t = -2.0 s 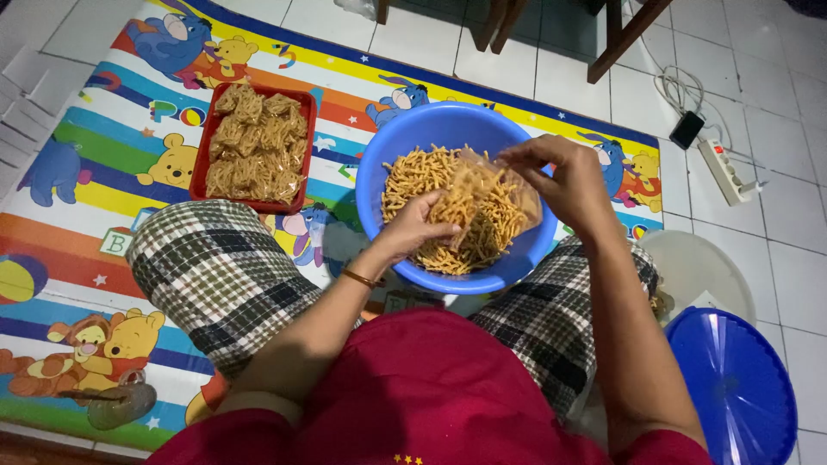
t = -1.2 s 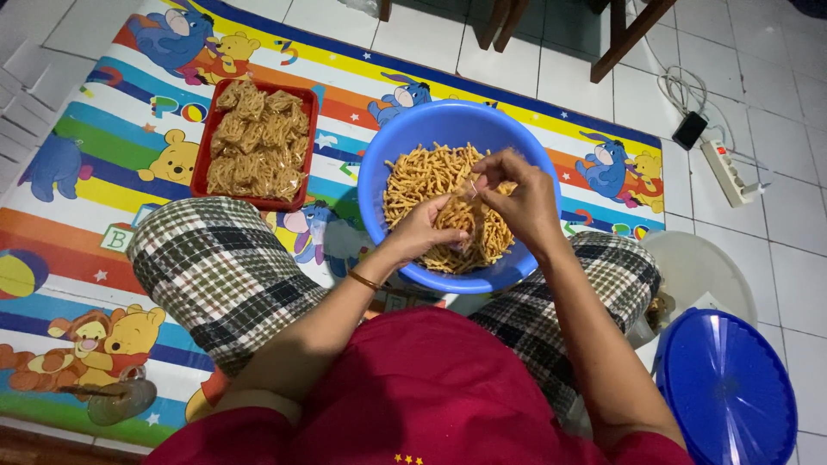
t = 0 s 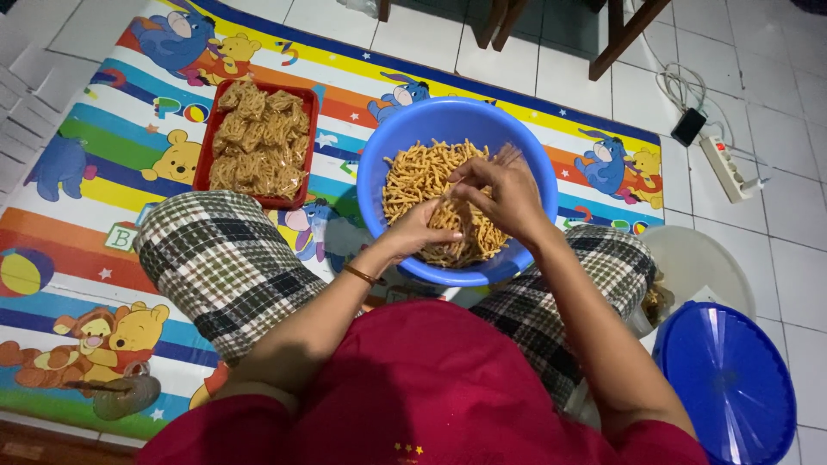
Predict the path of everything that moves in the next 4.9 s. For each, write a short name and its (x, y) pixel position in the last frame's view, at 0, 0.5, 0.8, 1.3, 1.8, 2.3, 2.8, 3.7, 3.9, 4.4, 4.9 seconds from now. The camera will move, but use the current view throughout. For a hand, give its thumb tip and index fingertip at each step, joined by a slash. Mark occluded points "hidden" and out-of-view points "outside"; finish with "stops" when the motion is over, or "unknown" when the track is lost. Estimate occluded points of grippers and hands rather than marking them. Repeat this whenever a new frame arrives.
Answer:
small clear plastic bag of snack sticks: (448, 222) (449, 214) (423, 183) (415, 183) (420, 192) (457, 232) (458, 240) (452, 250) (448, 239) (419, 189) (430, 191)
left hand: (455, 238)/(458, 206) (449, 218)/(451, 200) (434, 202)/(422, 178) (417, 177)/(417, 166) (406, 178)/(427, 182) (451, 264)/(453, 219) (453, 266)/(462, 223) (457, 250)/(463, 225) (450, 234)/(455, 213) (430, 206)/(420, 189) (425, 187)/(431, 186)
right hand: (460, 189)/(456, 181) (467, 179)/(455, 156) (489, 229)/(486, 224) (448, 238)/(452, 226) (459, 219)/(465, 214) (514, 180)/(526, 173) (466, 212)/(477, 203) (462, 240)/(462, 234) (467, 223)/(466, 215) (475, 153)/(478, 145) (464, 155)/(465, 151)

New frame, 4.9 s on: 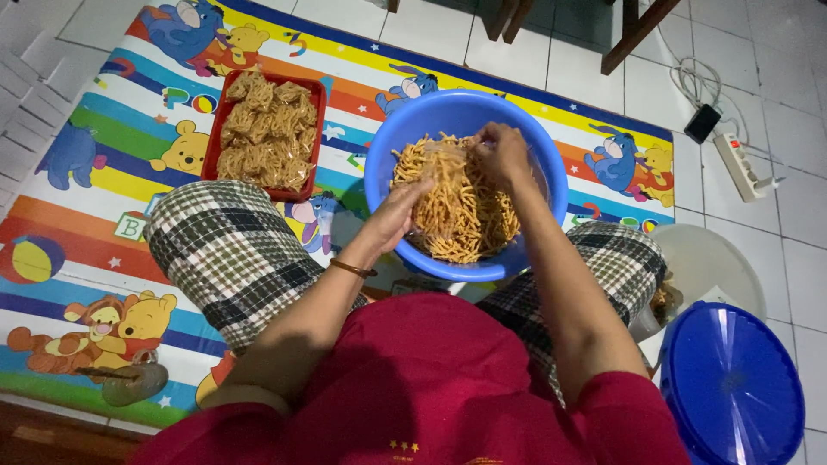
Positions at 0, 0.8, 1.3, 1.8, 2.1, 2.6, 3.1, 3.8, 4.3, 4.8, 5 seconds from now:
small clear plastic bag of snack sticks: (441, 185) (448, 218) (449, 222) (451, 271) (449, 280) (448, 286) stops
left hand: (436, 180)/(442, 179) (453, 227)/(452, 199) (453, 229)/(454, 202) (454, 262)/(463, 252) (443, 271)/(453, 260) (461, 274)/(467, 260) (462, 275)/(463, 261) (466, 279)/(464, 268) (460, 267)/(461, 258) stops
right hand: (475, 149)/(476, 145) (468, 176)/(474, 160) (472, 198)/(476, 193) (476, 211)/(484, 240) (475, 231)/(481, 258) (466, 252)/(475, 267) (466, 261)/(475, 263) (466, 268)/(463, 265) (471, 258)/(474, 263) (476, 265)/(474, 267) (472, 267)/(471, 273)

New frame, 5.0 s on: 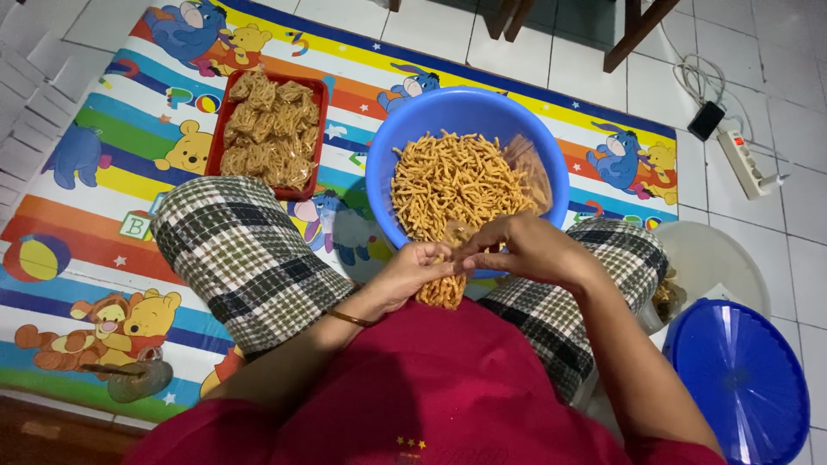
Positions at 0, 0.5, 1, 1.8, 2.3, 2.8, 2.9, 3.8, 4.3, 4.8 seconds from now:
left hand: (455, 268)/(456, 259) (465, 270)/(464, 253) (458, 255)/(463, 252) (449, 247)/(455, 227) (454, 253)/(463, 233) (452, 254)/(464, 229) (447, 255)/(453, 229) (457, 259)/(469, 235) (446, 245)/(450, 237) (452, 248)/(447, 248)
right hand: (469, 264)/(468, 269) (471, 268)/(459, 261) (479, 252)/(454, 229) (454, 226)/(462, 220) (468, 217)/(480, 214) (477, 236)/(484, 231) (464, 234)/(472, 227) (483, 218)/(495, 222) (658, 260)/(664, 253) (466, 264)/(468, 235)

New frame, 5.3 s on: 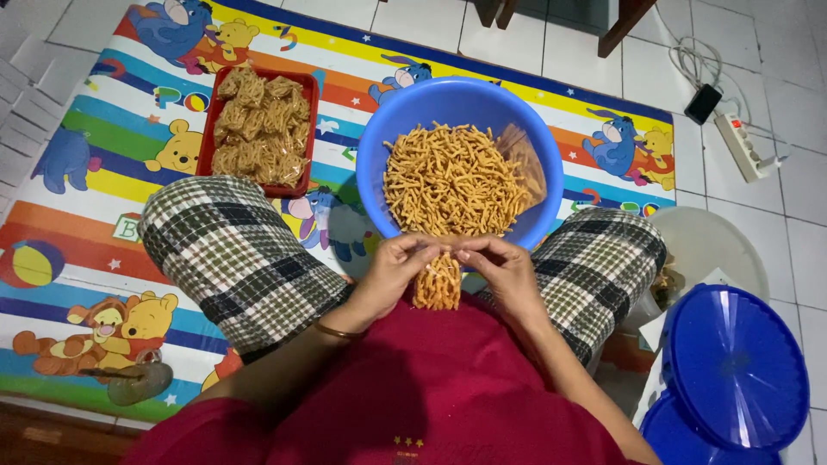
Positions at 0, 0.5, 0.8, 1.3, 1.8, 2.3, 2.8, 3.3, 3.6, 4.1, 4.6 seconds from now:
small clear plastic bag of snack sticks: (437, 279) (438, 285) (435, 279) (453, 227) (324, 71) (261, 186) (267, 147) (279, 128) (289, 112) stops
stack of empty clear plastic bags: (522, 161) (522, 161) (522, 161) (522, 161) (522, 161) (522, 161) (511, 151) (516, 138) (510, 123) (515, 123) (526, 119)
left hand: (436, 251)/(443, 247) (426, 261)/(431, 272) (430, 267)/(427, 265) (432, 212)/(442, 199) (322, 78)/(310, 79) (257, 180)/(248, 191) (271, 171)/(273, 169) (281, 107)/(270, 103) (359, 31)/(349, 4) (466, 126)/(478, 117) (461, 132)/(471, 121)
right hand: (456, 257)/(455, 248) (461, 264)/(458, 270) (469, 272)/(462, 277) (450, 239)/(449, 204) (485, 141)/(502, 104) (565, 153)/(574, 131) (513, 145)/(521, 133) (524, 120)/(525, 121) (513, 108)/(513, 103) (516, 109)/(514, 106) (535, 101)/(537, 95)

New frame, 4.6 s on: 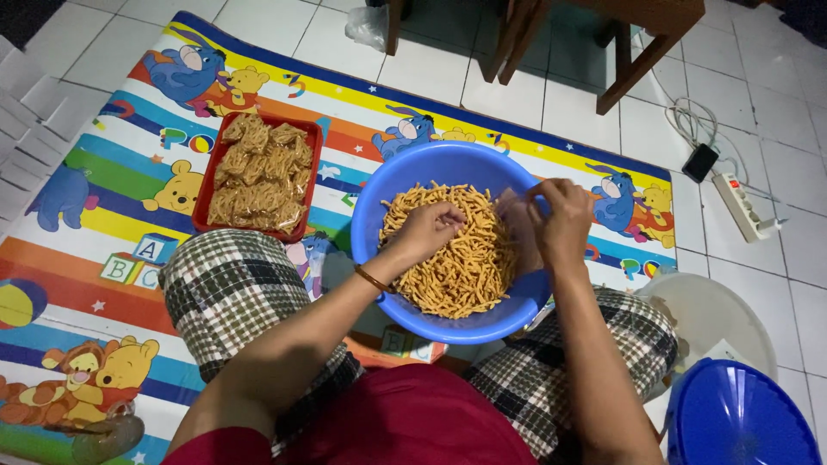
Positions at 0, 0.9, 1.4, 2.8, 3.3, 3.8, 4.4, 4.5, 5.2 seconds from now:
stack of empty clear plastic bags: (519, 226) (490, 224) (486, 223) (468, 223) (488, 225) (503, 221) (485, 223) (492, 218) (509, 214)
small clear plastic bag: hidden hidden hidden (445, 224) (453, 210) (429, 192) (421, 205) stops
left hand: (452, 228)/(463, 217) (472, 212)/(478, 208) (462, 209)/(459, 205) (445, 228)/(456, 209) (439, 208)/(431, 228) (406, 192)/(414, 190) (405, 192)/(411, 195) (405, 194)/(411, 193) (409, 201)/(422, 197)
right hand: (530, 203)/(532, 199) (498, 220)/(515, 203) (494, 223)/(507, 202) (467, 207)/(476, 179) (490, 200)/(494, 182) (520, 216)/(521, 190) (480, 219)/(484, 199) (465, 240)/(479, 203) (513, 208)/(519, 193)

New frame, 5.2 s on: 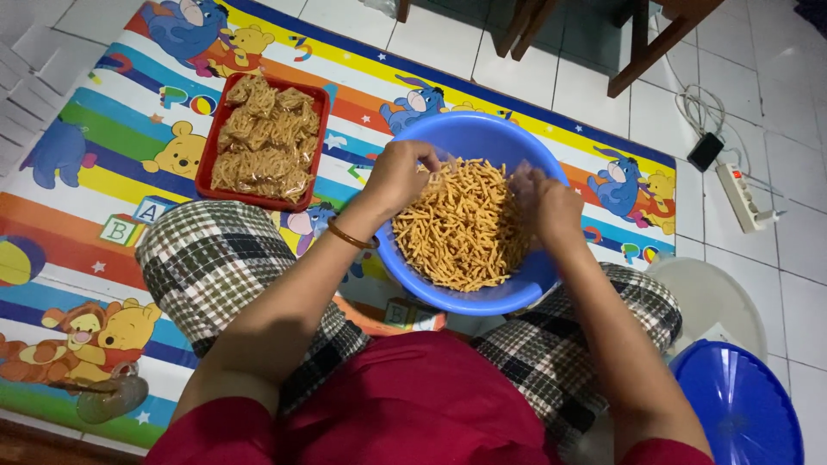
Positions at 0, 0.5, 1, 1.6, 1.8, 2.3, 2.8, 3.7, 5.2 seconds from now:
stack of empty clear plastic bags: (525, 196) (526, 196) (532, 190) (546, 197) stops
small clear plastic bag: (441, 181) (443, 181) (450, 184) (457, 192) (460, 197) (459, 208) (460, 207) (458, 201) (463, 214)
single fried snack stick: hidden hidden hidden (517, 196) (515, 155) (475, 207) (467, 197) hidden hidden
handful of fried snack sticks: hidden hidden hidden hidden hidden hidden hidden (487, 235) (496, 211)
left hand: (429, 177)/(442, 174) (429, 181)/(444, 175) (433, 186)/(450, 174) (440, 195)/(459, 178) (450, 205)/(464, 188) (452, 203)/(471, 183) (451, 202)/(471, 183) (449, 197)/(467, 175) (445, 212)/(469, 195)
right hand: (527, 192)/(533, 177) (533, 197)/(532, 166) (499, 223)/(503, 199) (511, 212)/(514, 206) (523, 188)/(528, 180) (475, 211)/(483, 201) (477, 203)/(476, 191) (468, 277)/(476, 240) (500, 224)/(501, 204)

